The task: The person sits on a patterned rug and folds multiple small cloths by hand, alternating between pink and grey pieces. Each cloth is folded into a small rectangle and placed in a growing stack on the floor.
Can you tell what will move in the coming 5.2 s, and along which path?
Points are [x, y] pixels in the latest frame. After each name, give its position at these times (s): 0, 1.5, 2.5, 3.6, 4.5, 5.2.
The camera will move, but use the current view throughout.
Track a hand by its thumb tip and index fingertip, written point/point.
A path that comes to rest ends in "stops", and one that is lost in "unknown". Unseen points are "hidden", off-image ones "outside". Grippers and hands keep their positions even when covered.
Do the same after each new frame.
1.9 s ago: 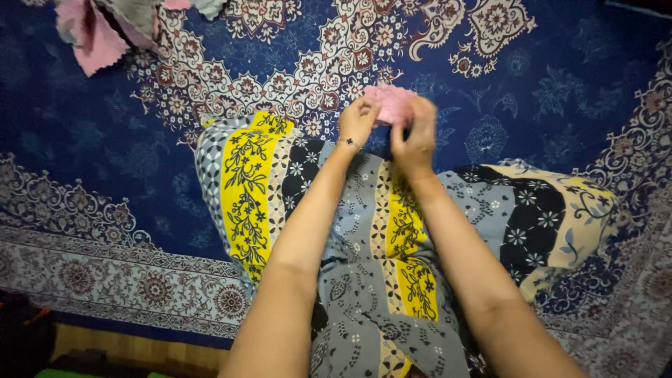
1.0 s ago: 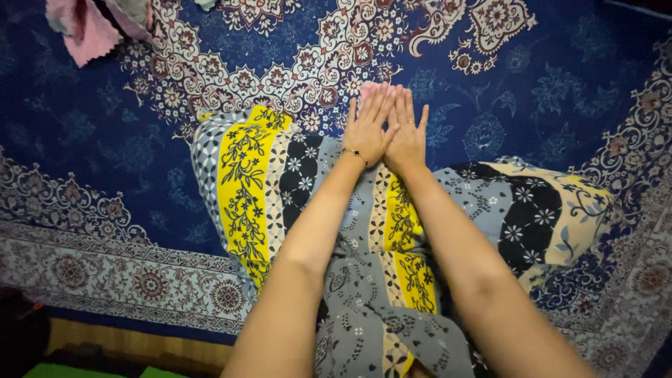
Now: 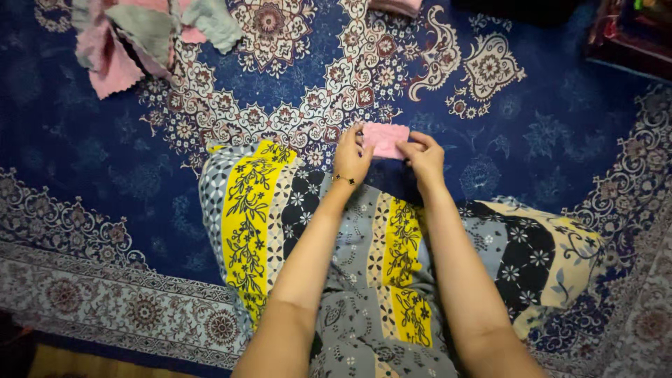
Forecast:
small pink and grey cloth: [385, 140] outside outside outside outside hidden
small pink and grey cloth: [211, 22] [211, 22] [211, 22] [361, 104] [408, 156] [399, 144]
left hand: [371, 145]/[361, 125] outside [390, 7]/outside [372, 125]/[372, 119] [387, 146]/[376, 124] [363, 162]/[374, 152]
right hand: [399, 146]/[409, 138] outside [391, 47]/[428, 3] [376, 159]/[391, 125] [436, 158]/[462, 136] [428, 179]/[430, 173]

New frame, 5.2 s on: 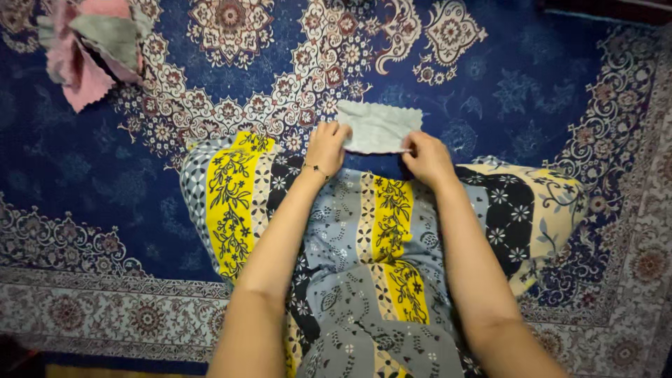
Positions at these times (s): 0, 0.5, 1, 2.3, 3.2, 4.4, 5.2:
small pink and grey cloth: [379, 127] [384, 118] [389, 115] [381, 123] [377, 121] [373, 94] outside
left hand: [343, 145]/[351, 134] [358, 112]/[350, 109] [354, 106]/[344, 101] [384, 161]/[383, 127] [367, 128]/[361, 129] [369, 106]/[332, 77] outside
right hand: [408, 154]/[409, 147] [419, 112]/[423, 106] [414, 115]/[429, 88] [400, 137]/[423, 135] [370, 135]/[376, 108] [391, 99]/[395, 93] outside

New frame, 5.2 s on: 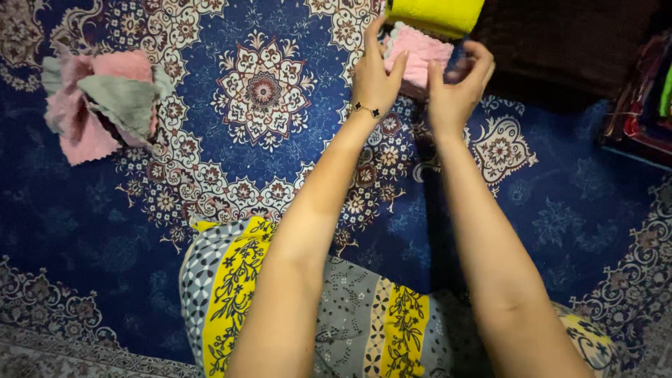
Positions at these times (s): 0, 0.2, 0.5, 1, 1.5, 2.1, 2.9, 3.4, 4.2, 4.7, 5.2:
small pink and grey cloth: [418, 56] [414, 66] [418, 60] [401, 92] [401, 92] [401, 92] [401, 92] [401, 92] hidden hidden hidden
small pink and grey cloth: hidden hidden hidden hidden hidden hidden [395, 229] [401, 247] [415, 257] [415, 252] [419, 248]
bunch of pink and grey cloths: [103, 103] [103, 103] [103, 103] [103, 103] [103, 103] [272, 150] [300, 192] [306, 203] [306, 203] [249, 180] [241, 180]
left hand: [404, 56]/[378, 17] [407, 62]/[416, 26] [414, 79]/[417, 43] [357, 119]/[338, 85] [196, 138]/[144, 122] [294, 198]/[288, 179] [257, 229]/[255, 197] [387, 294]/[403, 269] [381, 290]/[389, 283] [308, 194]/[290, 167] [395, 238]/[390, 208]
right hand: [436, 67]/[461, 51] [428, 71]/[430, 47] [432, 68]/[433, 42] [430, 157]/[449, 133] [351, 225]/[365, 194] [366, 218]/[363, 201] [415, 246]/[423, 250] [424, 262]/[435, 235] [439, 286]/[442, 276] [433, 274]/[446, 260] [444, 242]/[464, 229]

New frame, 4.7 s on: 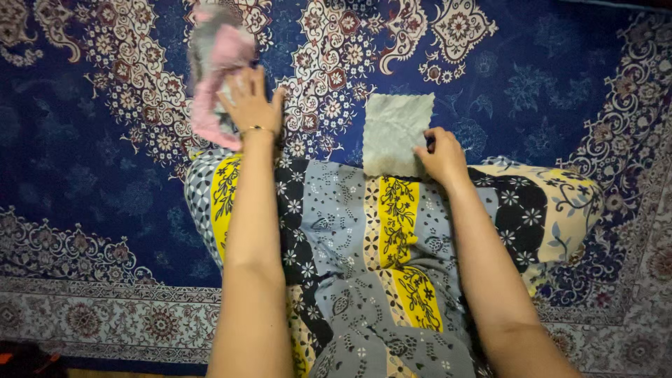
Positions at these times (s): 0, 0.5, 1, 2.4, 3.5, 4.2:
small pink and grey cloth: [397, 134] [399, 129] [351, 101] [373, 117] stops
left hand: [283, 91]/[261, 67] [373, 119]/[361, 85] [317, 109]/[298, 103] [338, 114]/[331, 112] [358, 134]/[328, 100] [354, 124]/[365, 129]
right hand: [416, 149]/[427, 135] [421, 115]/[439, 98] [365, 136]/[377, 111] [408, 111]/[414, 115] [411, 113]/[439, 101] [381, 140]/[388, 135]

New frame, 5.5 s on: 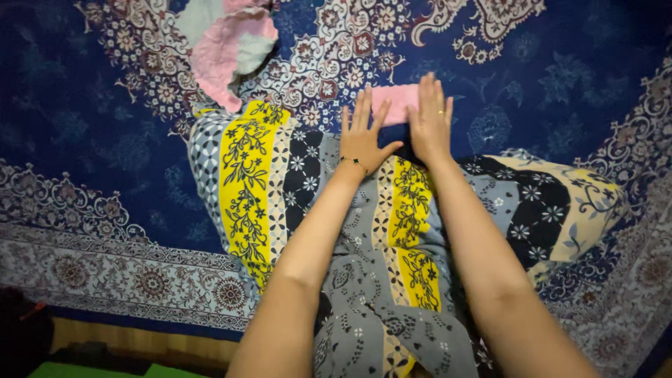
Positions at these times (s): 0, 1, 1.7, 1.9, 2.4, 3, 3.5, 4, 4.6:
small pink and grey cloth: [397, 104] outside outside outside outside outside outside hidden hidden
small pink and grey cloth: hidden hidden hidden hidden hidden hidden [256, 72] [370, 125] [432, 96]
small pink and grey cloth: hidden hidden hidden hidden hidden hidden [289, 32] [311, 20] [311, 20]
left hand: [400, 145]/[385, 98] outside outside outside outside [299, 42]/outside [302, 81]/[297, 70] [342, 112]/[327, 88] [390, 103]/[390, 99]
right hand: [407, 107]/[424, 77] outside outside outside outside [369, 119]/[390, 82] [384, 123]/[392, 102] [398, 122]/[411, 104] [470, 115]/[470, 111]

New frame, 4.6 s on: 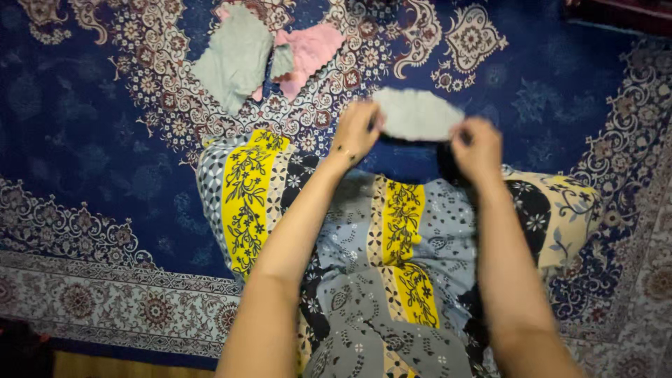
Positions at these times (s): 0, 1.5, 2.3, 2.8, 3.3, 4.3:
small pink and grey cloth: [417, 114] [403, 133] [407, 124] [406, 121] [406, 121] [401, 122]
left hand: [378, 122]/[378, 119] [383, 140]/[376, 140] [400, 123]/[400, 95] [383, 128]/[371, 90] [390, 134]/[390, 103] [377, 168]/[382, 149]
right hand: [454, 130]/[454, 127] [435, 129]/[446, 124] [388, 115]/[401, 85] [443, 97]/[460, 73] [444, 100]/[454, 103] [432, 170]/[425, 149]

